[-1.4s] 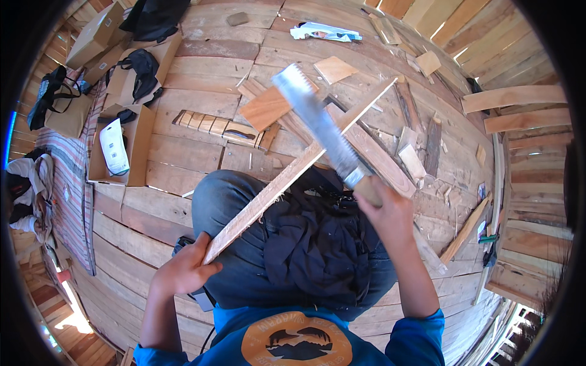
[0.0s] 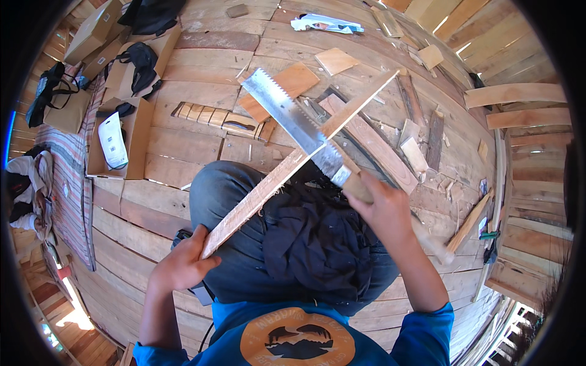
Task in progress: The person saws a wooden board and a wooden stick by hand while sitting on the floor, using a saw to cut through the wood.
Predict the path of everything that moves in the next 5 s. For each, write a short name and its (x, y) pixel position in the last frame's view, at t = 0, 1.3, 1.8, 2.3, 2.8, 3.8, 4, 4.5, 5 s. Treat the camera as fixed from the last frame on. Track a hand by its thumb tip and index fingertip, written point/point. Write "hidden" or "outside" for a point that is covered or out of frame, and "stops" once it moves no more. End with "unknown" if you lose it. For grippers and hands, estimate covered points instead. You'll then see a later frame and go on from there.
long-handled hand saw: (339, 174) (310, 198) (308, 189) (307, 202) (316, 199) (305, 198) (301, 197) (302, 200) (403, 233)
long thin wooden slat: (300, 157) (296, 162) (297, 163) (296, 157) (294, 160) (291, 161) (290, 158) (290, 150) (381, 153)
left hand: (216, 261)/(208, 241) (221, 257)/(208, 241) (222, 257)/(211, 241) (223, 256)/(211, 241) (224, 254)/(211, 240) (222, 254)/(212, 241) (218, 253)/(209, 240) (214, 251)/(211, 240) (351, 255)/(355, 249)
right hand: (350, 190)/(366, 174) (318, 219)/(336, 195) (316, 223)/(334, 206) (323, 225)/(334, 212) (343, 219)/(347, 211) (330, 229)/(330, 219) (328, 228)/(326, 218) (321, 230)/(323, 218) (395, 251)/(399, 249)

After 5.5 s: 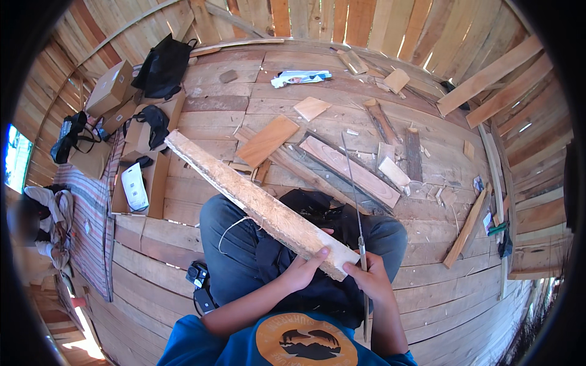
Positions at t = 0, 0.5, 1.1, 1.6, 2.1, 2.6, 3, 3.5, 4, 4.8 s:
long-handled hand saw: (362, 243) (417, 229) (431, 210) (393, 229) (310, 250) (289, 239) (284, 248) (355, 182) (296, 219) (314, 192)
long thin wooden slat: (261, 207) (286, 224) (290, 215) (295, 207) (273, 201) (274, 205) (274, 206) (273, 209) (272, 205) (268, 205)
left hand: (327, 248)/(330, 232) (296, 321)/(314, 294) (224, 224)/(221, 200) (226, 256)/(213, 255) (225, 258)/(221, 271) (228, 260)/(226, 267) stops
right hand: (343, 266)/(344, 258) (397, 252)/(394, 242) (421, 216)/(411, 220) (376, 242)/(379, 232) (325, 267)/(323, 250) (297, 254)/(313, 244) (298, 267)/(313, 254) (354, 204)/(371, 210) (305, 235)/(327, 234) (319, 209)/(337, 215)

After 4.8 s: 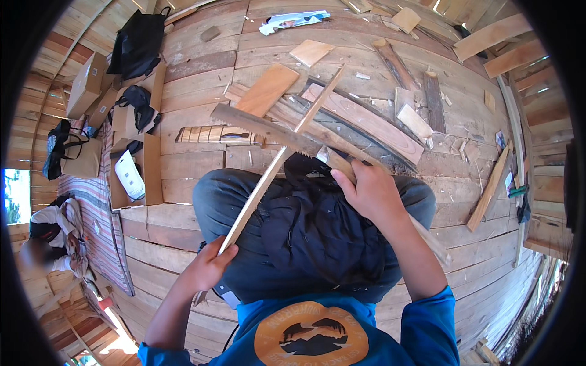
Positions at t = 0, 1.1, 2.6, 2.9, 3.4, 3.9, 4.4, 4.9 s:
long-handled hand saw: (324, 155) (309, 173) (327, 155) (332, 157) (327, 152) (323, 137) (300, 179) (296, 188)
long thin wooden slat: (270, 174) (270, 179) (273, 178) (274, 177) (272, 178) (262, 186) (269, 184) (271, 177)
right hand: (331, 176)/(354, 181) (326, 183)/(352, 182) (338, 175)/(355, 185) (333, 175)/(361, 180) (327, 169)/(361, 174) (325, 154)/(362, 151) (310, 200)/(327, 179) (307, 207)/(335, 199)

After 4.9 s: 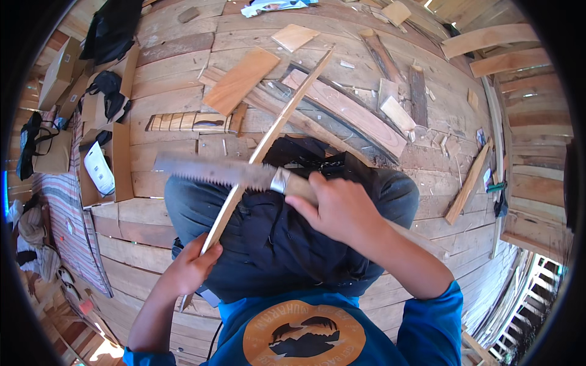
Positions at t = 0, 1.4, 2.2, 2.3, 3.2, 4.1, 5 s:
long-handled hand saw: (279, 180) (308, 138) (323, 131) (317, 135) (324, 127) (327, 135) (328, 129)
long thin wooden slat: (251, 167) (259, 157) (263, 162) (260, 165) (263, 161) (269, 159) (269, 157)
right hand: (291, 202)/(321, 192) (313, 162)/(338, 170) (328, 150)/(355, 155) (321, 156)/(347, 160) (330, 145)/(352, 153) (330, 153)/(354, 162) (331, 146)/(349, 158)

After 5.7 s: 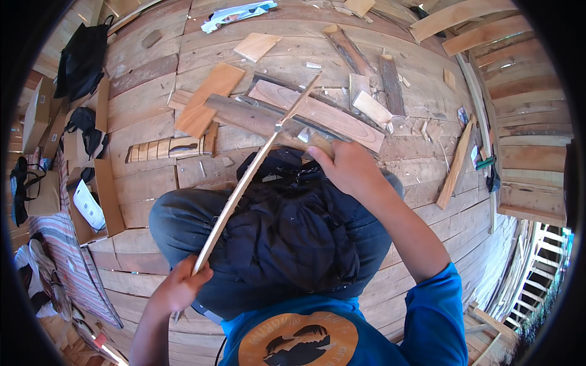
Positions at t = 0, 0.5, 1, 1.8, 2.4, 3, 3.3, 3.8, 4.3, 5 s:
long-handled hand saw: (305, 135) (258, 191) (303, 145) (316, 131) (324, 126) (339, 126) (334, 124) (345, 122) (288, 172) (338, 129)
long thin wooden slat: (248, 177) (246, 178) (248, 176) (251, 176) (253, 175) (264, 175) (260, 174) (266, 172) (262, 175) (261, 171)
right hand: (312, 150)/(337, 160) (274, 200)/(303, 198) (309, 150)/(327, 181) (318, 144)/(331, 179) (330, 138)/(351, 157) (342, 130)/(368, 142) (335, 134)/(345, 169) (348, 135)/(373, 147) (298, 188)/(328, 183) (345, 133)/(358, 163)

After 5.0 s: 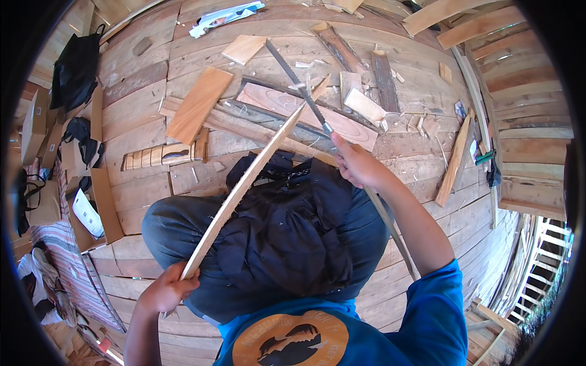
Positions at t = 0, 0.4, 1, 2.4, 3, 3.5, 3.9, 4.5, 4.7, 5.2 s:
long-handled hand saw: (328, 129) (320, 130) (273, 199) (289, 161) (343, 128) (419, 107) (392, 121) (308, 172) (372, 126) (361, 122)
long thin wooden slat: (251, 175) (249, 170) (251, 169) (254, 170) (267, 168) (265, 166) (261, 162) (257, 165) (257, 160) (251, 154)
left hand: (198, 282)/(198, 281) (198, 282)/(197, 281) (197, 284)/(197, 279) (191, 292)/(197, 279) (192, 292)/(198, 279) (191, 291)/(197, 278) (190, 293)/(196, 281) (191, 287)/(193, 276) stops
right hand: (334, 133)/(349, 163) (329, 133)/(342, 171) (291, 191)/(313, 227) (300, 176)/(327, 174) (348, 131)/(362, 166) (415, 112)/(424, 128) (393, 132)/(396, 147) (322, 189)/(333, 191) (366, 147)/(376, 163) (361, 141)/(363, 159)

